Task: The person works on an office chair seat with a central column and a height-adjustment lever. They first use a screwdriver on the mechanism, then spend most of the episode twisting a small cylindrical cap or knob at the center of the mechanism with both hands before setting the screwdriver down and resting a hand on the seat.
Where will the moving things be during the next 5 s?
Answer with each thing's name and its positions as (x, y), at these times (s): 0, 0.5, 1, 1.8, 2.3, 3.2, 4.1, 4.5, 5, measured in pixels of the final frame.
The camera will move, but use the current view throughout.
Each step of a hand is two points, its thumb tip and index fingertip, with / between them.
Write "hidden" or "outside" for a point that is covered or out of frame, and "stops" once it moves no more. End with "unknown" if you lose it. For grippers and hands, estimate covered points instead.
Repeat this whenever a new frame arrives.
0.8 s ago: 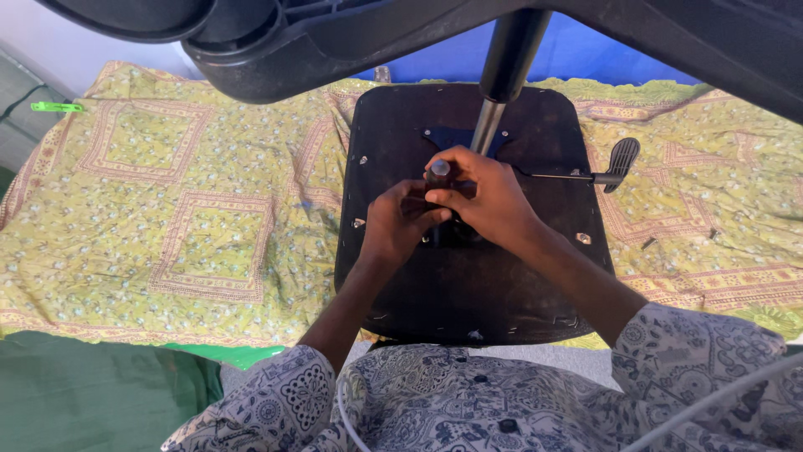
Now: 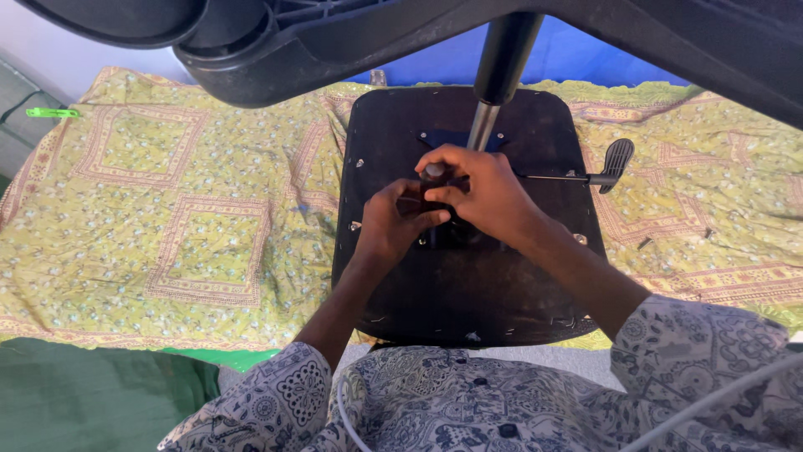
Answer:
left hand: (446, 216)/(431, 193) (426, 205)/(433, 193) (431, 214)/(435, 200) (439, 214)/(431, 198) (442, 209)/(436, 191) (444, 213)/(440, 195) (445, 214)/(436, 198) (439, 208)/(429, 199) (441, 209)/(437, 191)

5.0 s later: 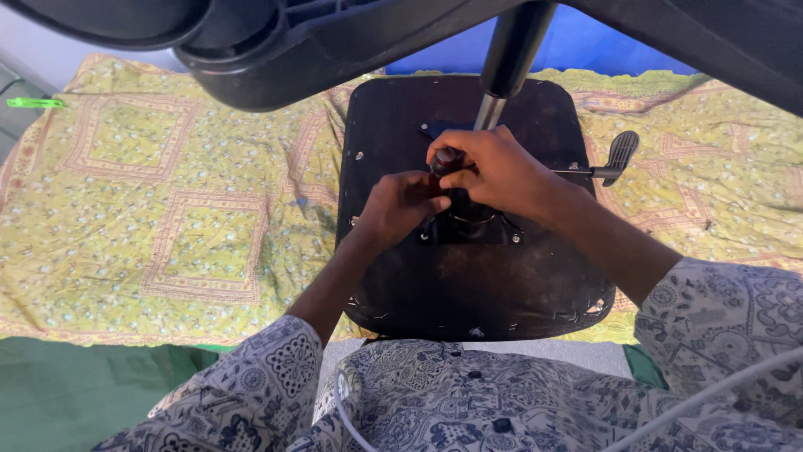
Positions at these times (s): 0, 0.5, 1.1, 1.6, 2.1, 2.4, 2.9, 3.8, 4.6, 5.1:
screwdriver with dark red handle: (442, 180) (435, 180) (433, 188) (443, 186) (545, 201) (582, 212) (594, 200) (570, 191) (564, 196) (597, 201)
left hand: (447, 205)/(442, 187) (442, 206)/(436, 189) (441, 211)/(438, 194) (439, 206)/(444, 193) (523, 211)/(522, 200) (559, 216)/(555, 210) (518, 249)/(513, 228) (572, 203)/(556, 182) (567, 213)/(561, 188) (514, 207)/(513, 168)
right hand: (445, 183)/(432, 160) (430, 185)/(431, 160) (424, 195)/(420, 165) (429, 193)/(440, 166) (544, 213)/(556, 178) (570, 211)/(594, 192) (584, 204)/(605, 186) (570, 197)/(572, 167) (558, 198)/(572, 168) (578, 206)/(592, 183)

